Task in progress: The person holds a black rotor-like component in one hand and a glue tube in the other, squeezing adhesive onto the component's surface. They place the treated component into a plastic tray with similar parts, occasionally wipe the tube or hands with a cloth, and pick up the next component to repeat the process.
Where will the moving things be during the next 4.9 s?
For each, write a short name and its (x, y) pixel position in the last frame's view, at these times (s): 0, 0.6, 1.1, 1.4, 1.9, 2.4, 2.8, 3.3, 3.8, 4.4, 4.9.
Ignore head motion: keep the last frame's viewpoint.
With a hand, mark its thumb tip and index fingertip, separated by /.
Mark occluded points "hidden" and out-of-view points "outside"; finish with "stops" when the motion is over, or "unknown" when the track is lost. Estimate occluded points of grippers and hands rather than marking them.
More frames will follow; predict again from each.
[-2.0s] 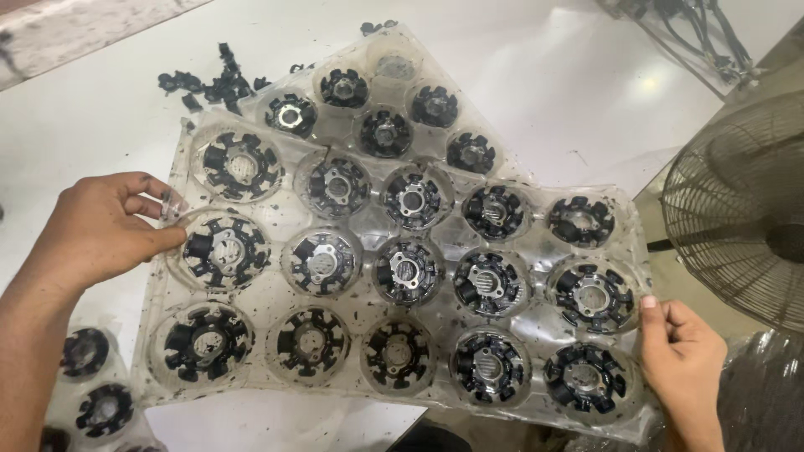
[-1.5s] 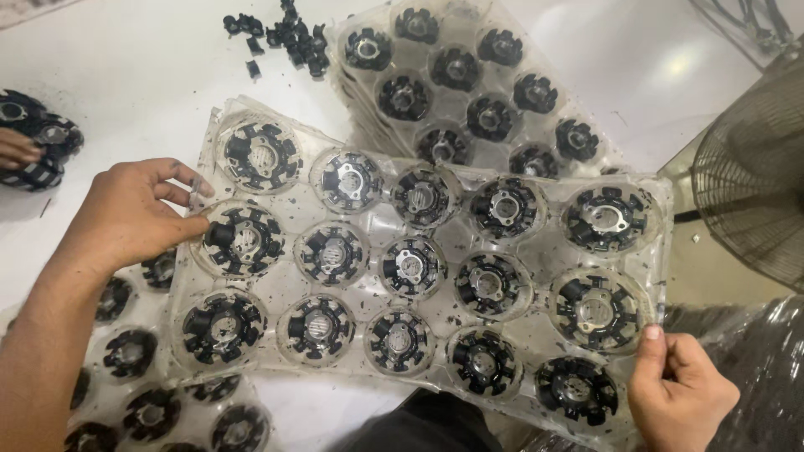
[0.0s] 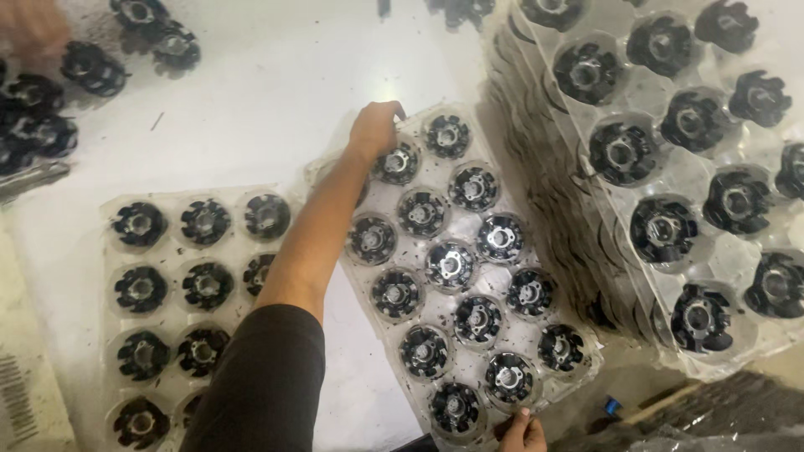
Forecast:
clear plastic tray of black rotors: (203, 349) (203, 349) (205, 351) (214, 347) (223, 356) (221, 380) stops
left hand: (395, 125)/(408, 109) (129, 346)/(116, 333) (115, 446)/(71, 439) (116, 447)/(110, 440) outside outside outside outside outside outside outside
right hand: (530, 393)/(512, 408) (446, 398)/(459, 392) (312, 387)/(320, 349) (295, 366)/(311, 325) (323, 346)/(335, 310) outside/(313, 451) outside outside outside outside outside

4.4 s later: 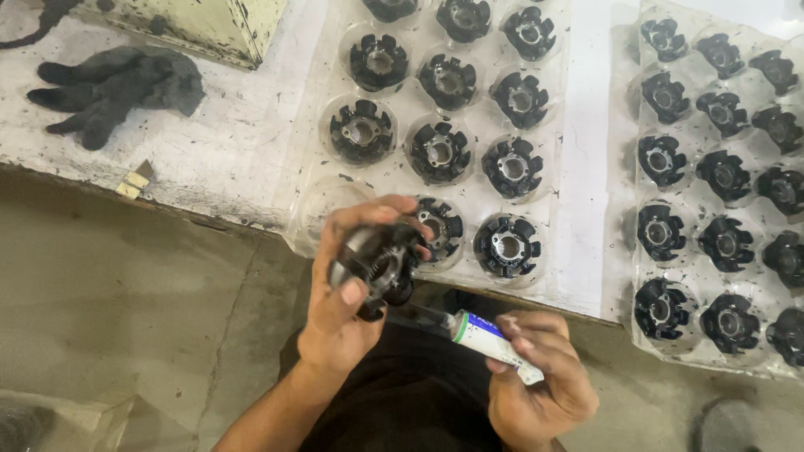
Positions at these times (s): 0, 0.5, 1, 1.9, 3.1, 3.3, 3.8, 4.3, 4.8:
white and blue glue tube: (490, 343) (496, 362) (502, 361) (515, 357) (558, 330) (558, 320) (547, 305) (526, 370) (510, 373)
black rotor with metal hub: (379, 264) (413, 283) (414, 276) (418, 284) (355, 221) (343, 224) stops
black rotor with metal hub: (362, 132) (362, 132) (362, 132) (362, 132) (362, 132) (360, 132) (403, 240) (435, 284) (436, 291)
left hand: (359, 279)/(386, 213) (409, 295)/(435, 259) (409, 277)/(436, 249) (374, 260)/(418, 237) (350, 190)/(353, 183) (378, 153)/(355, 142) (402, 259)/(393, 198) (409, 297)/(440, 260) (417, 293)/(449, 269)
right hand: (492, 347)/(518, 344) (502, 365)/(522, 378) (511, 364)/(529, 380) (514, 358)/(546, 372) (574, 343)/(595, 337) (578, 335)/(592, 319) (552, 328)/(571, 306) (528, 374)/(564, 385) (514, 372)/(536, 392)

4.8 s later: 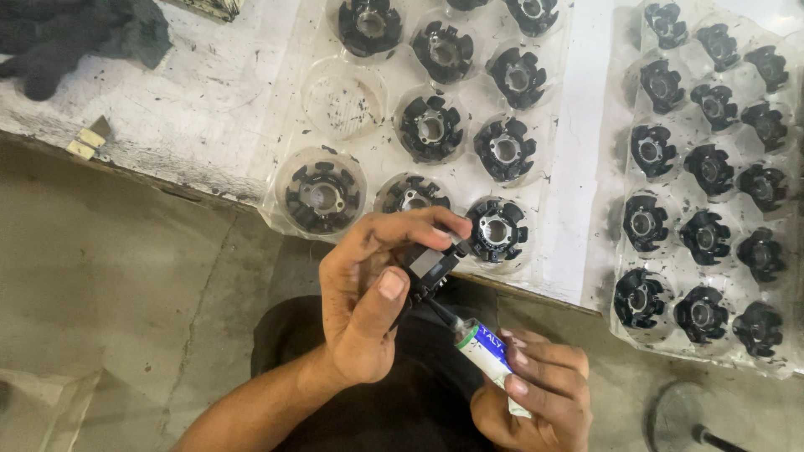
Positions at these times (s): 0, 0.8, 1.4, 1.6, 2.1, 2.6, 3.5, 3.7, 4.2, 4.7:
white and blue glue tube: (490, 357) (496, 359) (503, 346) (506, 347) (495, 338) (524, 325) (531, 307) (542, 283) (489, 286) (518, 263)
black rotor with metal hub: (421, 271) (406, 265) (418, 268) (417, 267) (414, 260) (337, 93) (345, 106) stops
black rotor with metal hub: (431, 128) (431, 128) (431, 128) (431, 128) (431, 128) (431, 128) (430, 138) (456, 198) (444, 253) (486, 265)
left hand: (400, 273)/(435, 249) (358, 239)/(410, 217) (370, 242)/(417, 221) (371, 241)/(418, 224) (362, 227)/(415, 216) (334, 43)/(337, 54) (449, 161)/(426, 131) (438, 232)/(426, 193) (405, 288)/(404, 185) (475, 322)/(431, 193)
right hand: (493, 355)/(515, 375) (495, 354)/(524, 379) (504, 347)/(534, 366) (507, 348)/(535, 366) (502, 338)/(524, 351) (531, 334)/(558, 335) (546, 322)/(560, 303) (548, 303)/(564, 277) (501, 298)/(516, 279) (530, 282)/(541, 260)

